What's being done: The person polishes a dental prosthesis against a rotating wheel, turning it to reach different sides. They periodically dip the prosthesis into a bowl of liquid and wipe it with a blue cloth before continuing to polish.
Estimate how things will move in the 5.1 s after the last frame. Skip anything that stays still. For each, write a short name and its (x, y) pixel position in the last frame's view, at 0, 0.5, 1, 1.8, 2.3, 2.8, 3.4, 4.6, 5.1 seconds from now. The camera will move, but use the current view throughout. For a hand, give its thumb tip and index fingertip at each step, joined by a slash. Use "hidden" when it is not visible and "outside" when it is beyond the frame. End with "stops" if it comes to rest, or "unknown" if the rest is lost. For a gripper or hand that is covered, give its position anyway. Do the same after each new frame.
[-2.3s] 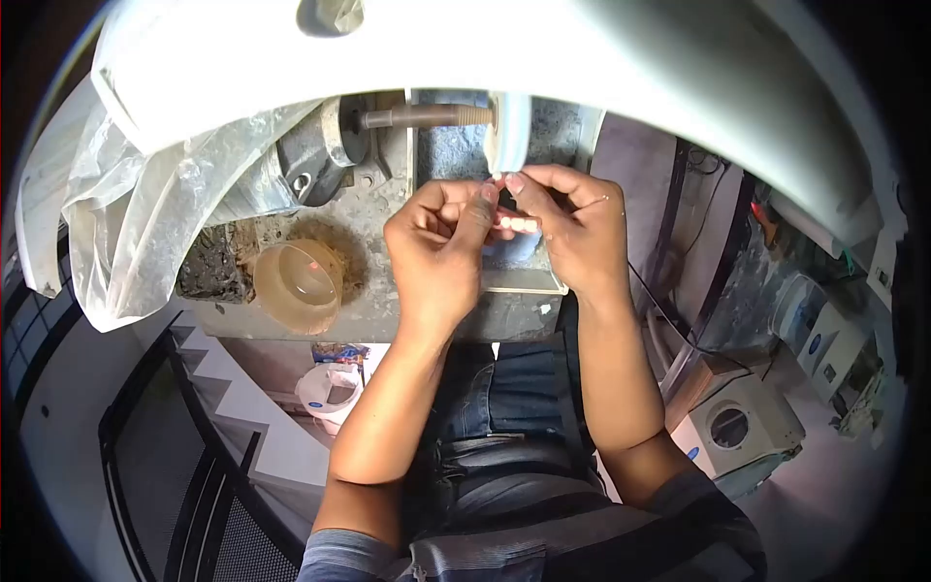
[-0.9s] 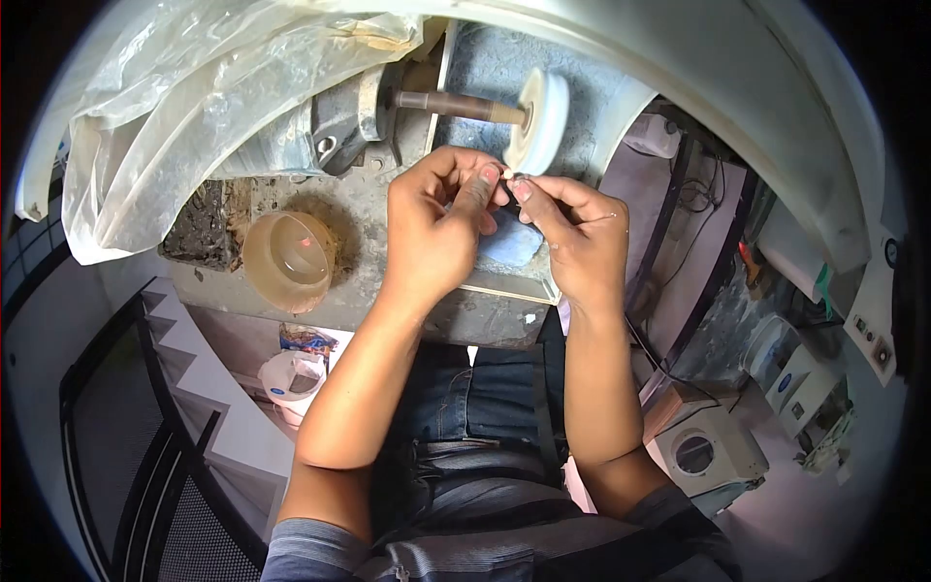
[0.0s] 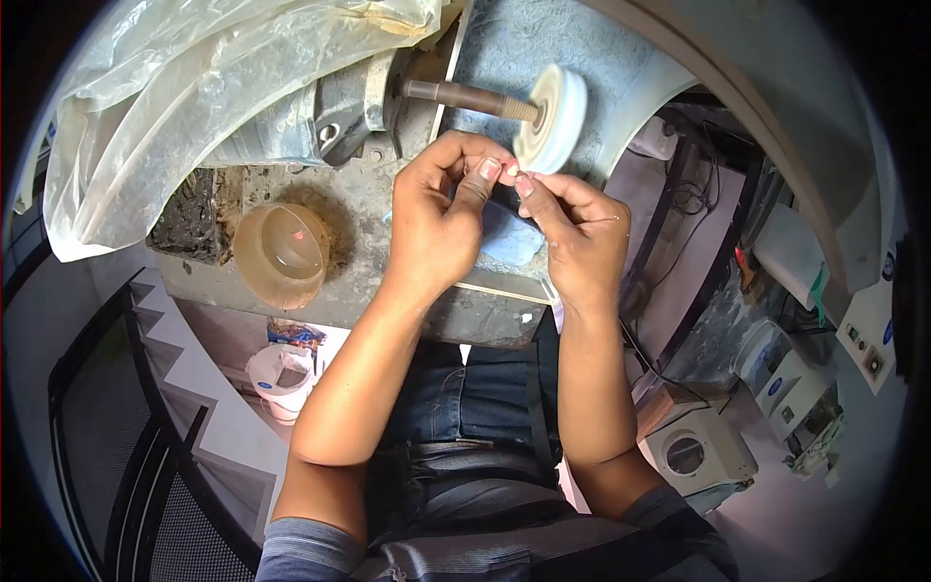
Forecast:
pink partial denture with white teeth: (508, 173) (510, 179) (512, 173) (520, 178) (513, 170) (522, 176) (525, 176) (514, 201) (516, 205)
left hand: (497, 163)/(508, 157) (497, 182)/(501, 170) (495, 176)/(504, 170) (509, 165)/(515, 168) (501, 154)/(508, 158) (504, 178)/(510, 171) (510, 175)/(516, 172) (500, 193)/(502, 187) (502, 194)/(507, 188)
right hand: (523, 185)/(521, 180) (526, 184)/(522, 179) (527, 184)/(529, 175) (539, 187)/(539, 185) (529, 183)/(528, 181) (535, 186)/(538, 175) (538, 187)/(540, 179) (529, 182)/(523, 177) (535, 183)/(532, 176)

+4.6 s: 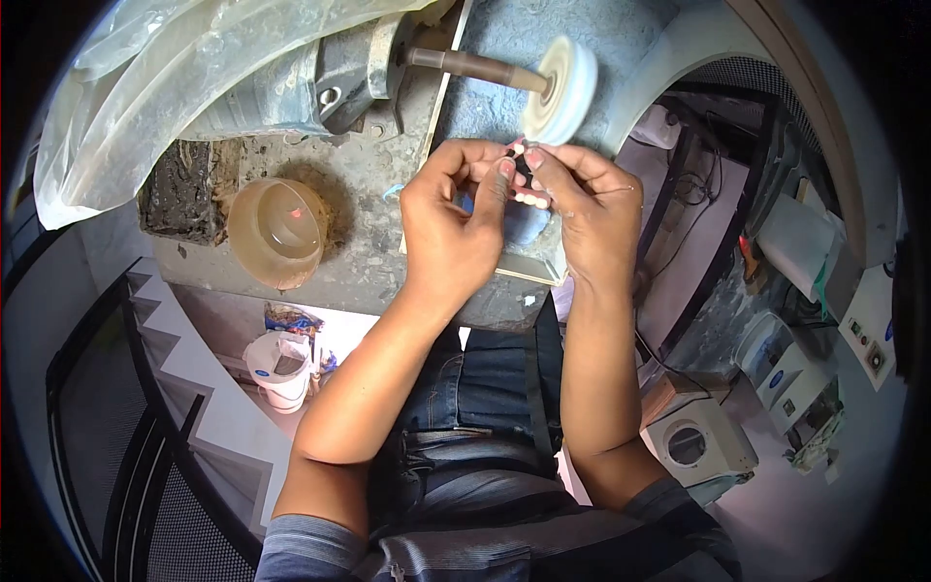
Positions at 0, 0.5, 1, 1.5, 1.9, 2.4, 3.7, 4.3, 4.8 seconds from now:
pink partial denture with white teeth: (521, 175) (522, 178) (517, 174) (515, 136) (515, 138) (515, 179) (532, 157) (535, 172) (522, 146)
left hand: (506, 166)/(509, 160) (509, 167)/(513, 161) (505, 159)/(513, 154) (495, 125)/(508, 124) (494, 136)/(505, 132) (519, 202)/(527, 153) (520, 132)/(530, 149) stops
right hand: (537, 155)/(530, 150) (543, 156)/(539, 149) (540, 160)/(538, 152) (526, 154)/(527, 153) (527, 155)/(527, 154) (516, 203)/(526, 187) (545, 154)/(532, 153) (556, 158)/(533, 155) (540, 147)/(527, 142)

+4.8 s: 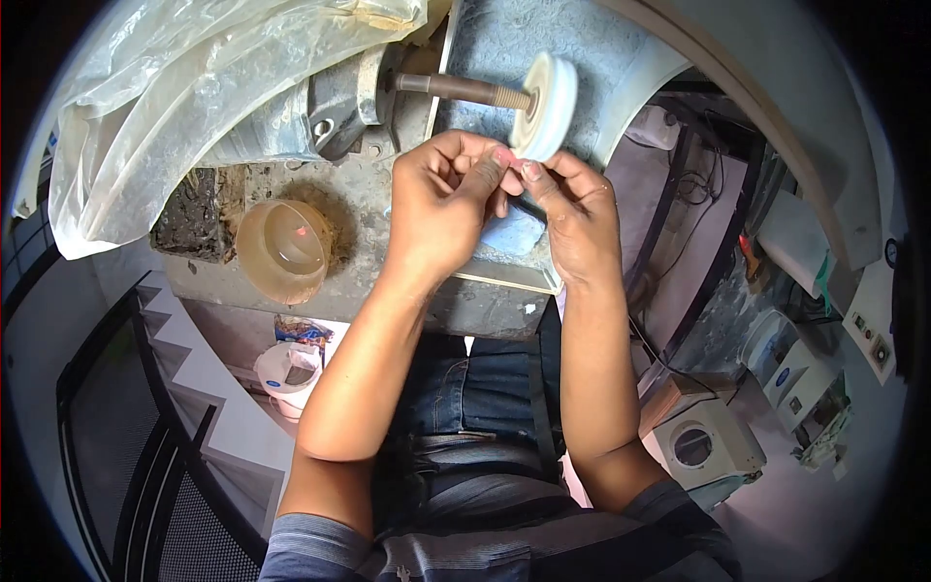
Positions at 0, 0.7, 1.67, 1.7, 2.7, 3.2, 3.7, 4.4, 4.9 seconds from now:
pink partial denture with white teeth: (511, 162) (513, 163) (509, 159) (509, 159) (511, 158) (511, 158) (502, 159) outside hidden
left hand: (505, 154)/(512, 162) (501, 156)/(514, 165) (501, 153)/(512, 161) (503, 153)/(513, 162) (508, 149)/(516, 160) (497, 151)/(510, 160) (486, 160)/(499, 165) outside unknown
right hand: (528, 162)/(515, 157) (533, 166)/(519, 165) (519, 166)/(512, 161) (521, 166)/(513, 161) (521, 172)/(514, 163) (526, 172)/(516, 167) (513, 177)/(503, 166) outside unknown

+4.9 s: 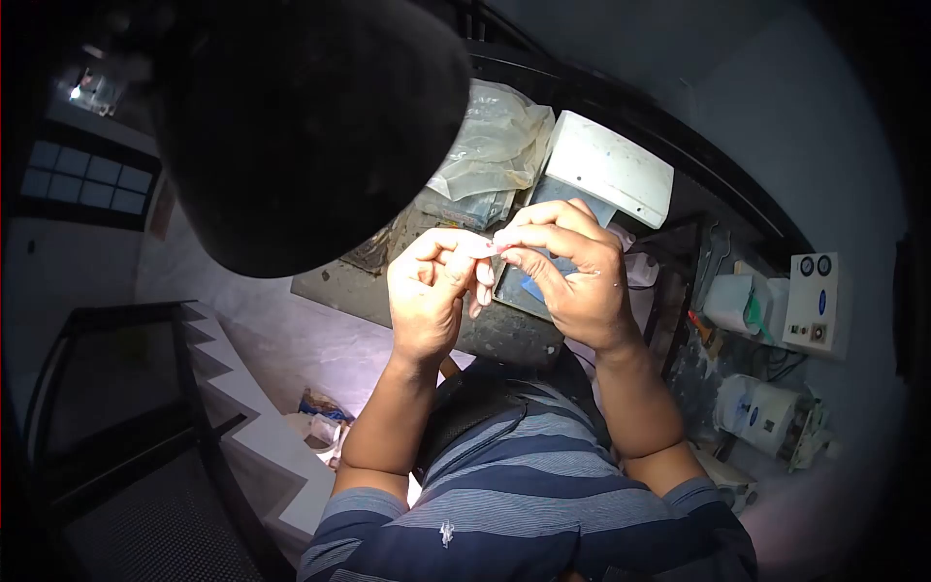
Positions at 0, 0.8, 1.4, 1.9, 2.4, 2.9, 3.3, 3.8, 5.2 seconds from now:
pink partial denture with white teeth: (493, 249) hidden hidden hidden (555, 262) (554, 251) stops
left hand: (470, 252)/(484, 248) (435, 246)/(452, 234) (440, 241)/(448, 234) (460, 238)/(463, 233) (550, 259)/(554, 261) (549, 246)/(553, 248) (549, 247)/(551, 249) (559, 249)/(557, 250) (550, 247)/(552, 249)
right hand: (516, 251)/(510, 243) (479, 237)/(468, 226) (484, 231)/(476, 220) (496, 235)/(492, 220) (556, 262)/(556, 266) (555, 248)/(556, 254) (556, 252)/(557, 256) (568, 250)/(570, 251) (559, 253)/(560, 254)

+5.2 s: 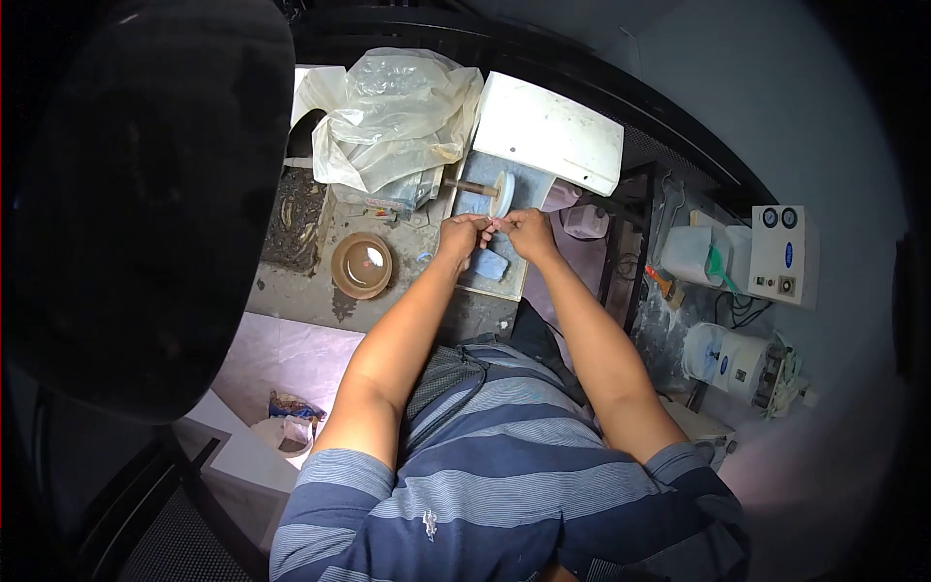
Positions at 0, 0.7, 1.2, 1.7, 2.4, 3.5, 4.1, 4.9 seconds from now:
pink partial denture with white teeth: (495, 223) (487, 249) (488, 281) (497, 332) (508, 354) (481, 240) (492, 227) (494, 226)
left hand: (488, 219)/(491, 221) (477, 254)/(484, 241) (474, 279)/(479, 274) (469, 317)/(486, 316) (481, 340)/(494, 344) (480, 245)/(478, 236) (483, 225)/(486, 221) (484, 228)/(486, 225)
right hand: (499, 225)/(500, 226) (506, 257)/(508, 253) (506, 292)/(510, 285) (517, 340)/(520, 337) (521, 361)/(530, 355) (486, 276)/(490, 236) (492, 223)/(488, 227) (495, 224)/(491, 224)

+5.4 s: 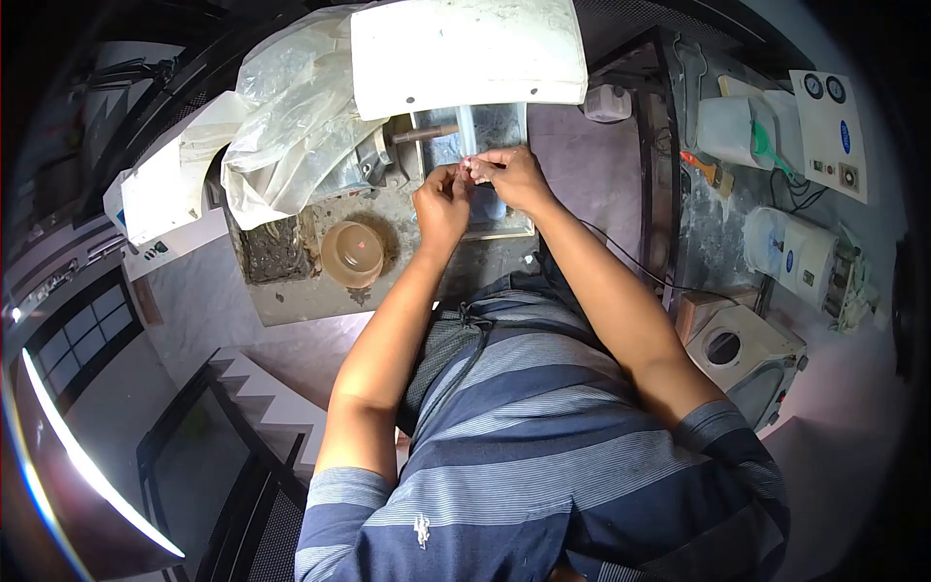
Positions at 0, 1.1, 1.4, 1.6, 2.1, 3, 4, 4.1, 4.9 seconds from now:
pink partial denture with white teeth: (471, 167) (468, 165) (466, 169) (469, 172) (470, 167) (336, 370) hidden hidden (464, 168)
left hand: (463, 175)/(465, 172) (452, 171)/(458, 165) (458, 170)/(462, 173) (462, 172)/(464, 174) (459, 171)/(460, 170) (341, 371)/(324, 378) (351, 245)/(351, 250) (350, 242)/(352, 244) (455, 170)/(455, 175)
right hand: (473, 162)/(469, 163) (468, 162)/(468, 164) (465, 161)/(462, 163) (471, 163)/(470, 163) (466, 161)/(463, 163) (355, 369)/(336, 365) (474, 253)/(475, 242) (474, 241)/(474, 235) (463, 162)/(459, 163)

